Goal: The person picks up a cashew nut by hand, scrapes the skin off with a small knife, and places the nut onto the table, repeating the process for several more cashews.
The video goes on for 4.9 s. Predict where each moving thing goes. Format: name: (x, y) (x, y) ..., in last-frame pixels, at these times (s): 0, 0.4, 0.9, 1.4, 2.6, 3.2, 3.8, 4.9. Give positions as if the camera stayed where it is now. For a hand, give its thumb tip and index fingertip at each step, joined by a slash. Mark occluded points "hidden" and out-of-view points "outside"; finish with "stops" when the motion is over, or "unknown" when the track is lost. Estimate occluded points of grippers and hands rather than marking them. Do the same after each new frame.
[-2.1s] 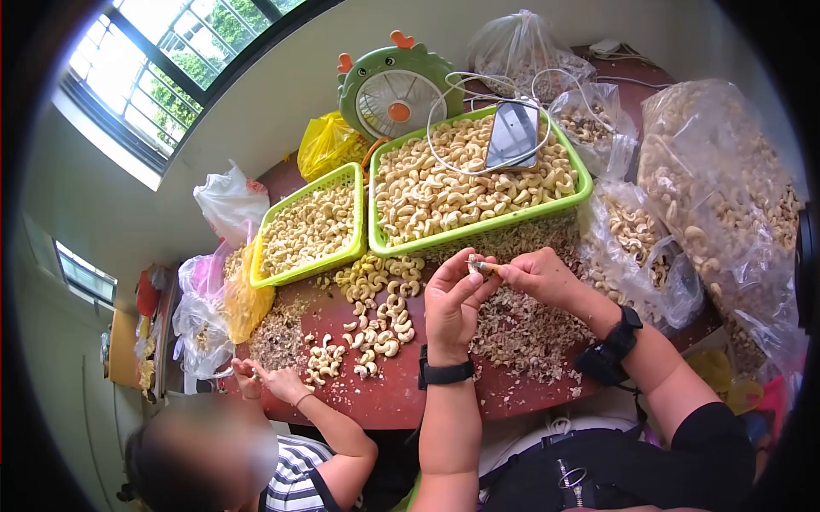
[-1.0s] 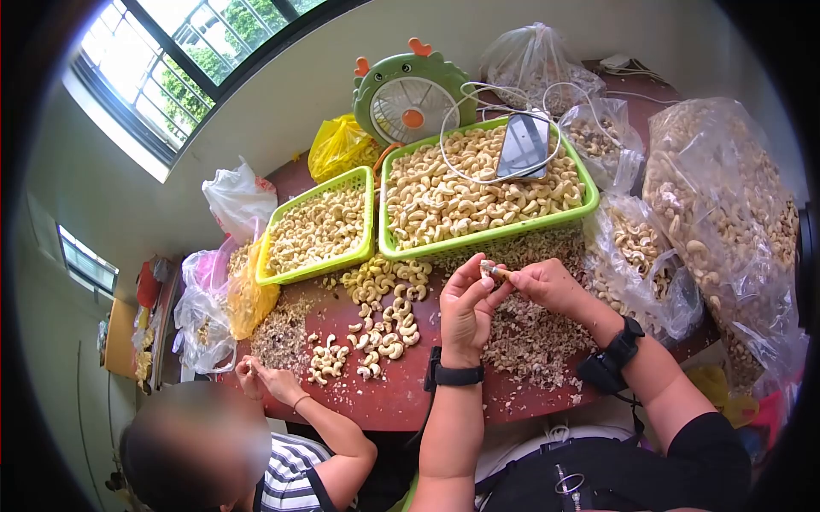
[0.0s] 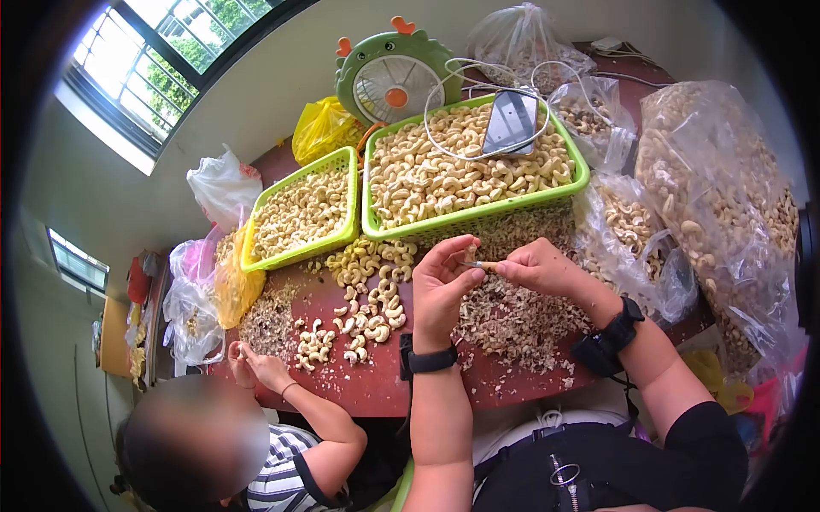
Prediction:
left hand: (483, 274)/(468, 237) (482, 270)/(473, 240) (479, 273)/(473, 252) (478, 274)/(472, 248) (474, 273)/(474, 258) (472, 273)/(474, 260) stops

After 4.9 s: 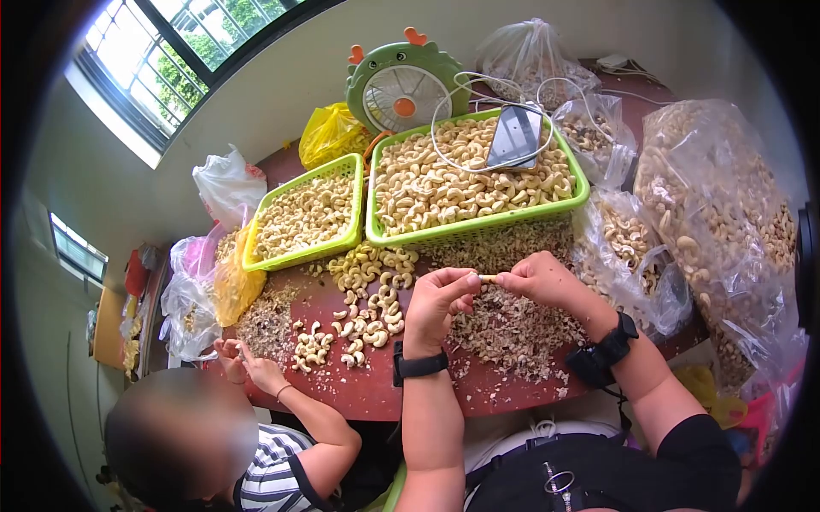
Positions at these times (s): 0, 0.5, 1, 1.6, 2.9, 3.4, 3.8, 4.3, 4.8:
small knife: (487, 278) (485, 275) (489, 277) (495, 260) (489, 277) (491, 271) stops
cashew nut: (473, 279) (471, 271) (474, 275) (478, 270) (468, 264) (469, 258) stops
left hand: (474, 278)/(473, 274) (476, 282)/(471, 262) (473, 276)/(475, 273) (472, 271)/(467, 262) (472, 280)/(466, 250) stops
right hand: (498, 280)/(523, 296) (499, 278)/(520, 295) (499, 279)/(523, 293) (508, 264)/(528, 287) (501, 279)/(525, 299) (504, 274)/(523, 295) stops

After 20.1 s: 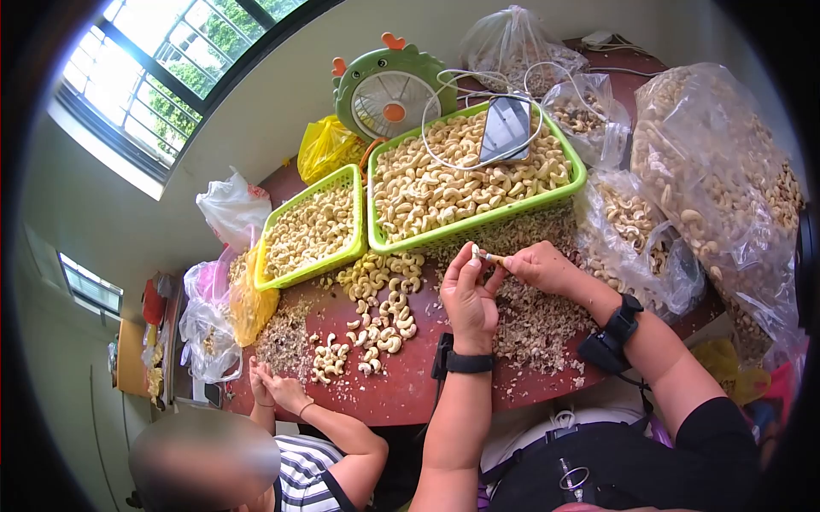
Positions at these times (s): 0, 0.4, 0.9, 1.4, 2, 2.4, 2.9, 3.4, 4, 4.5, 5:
right hand: (505, 261)/(517, 281) (505, 259)/(520, 280) (507, 259)/(516, 279) (512, 247)/(531, 272) (511, 253)/(529, 274) (510, 257)/(527, 276) stops

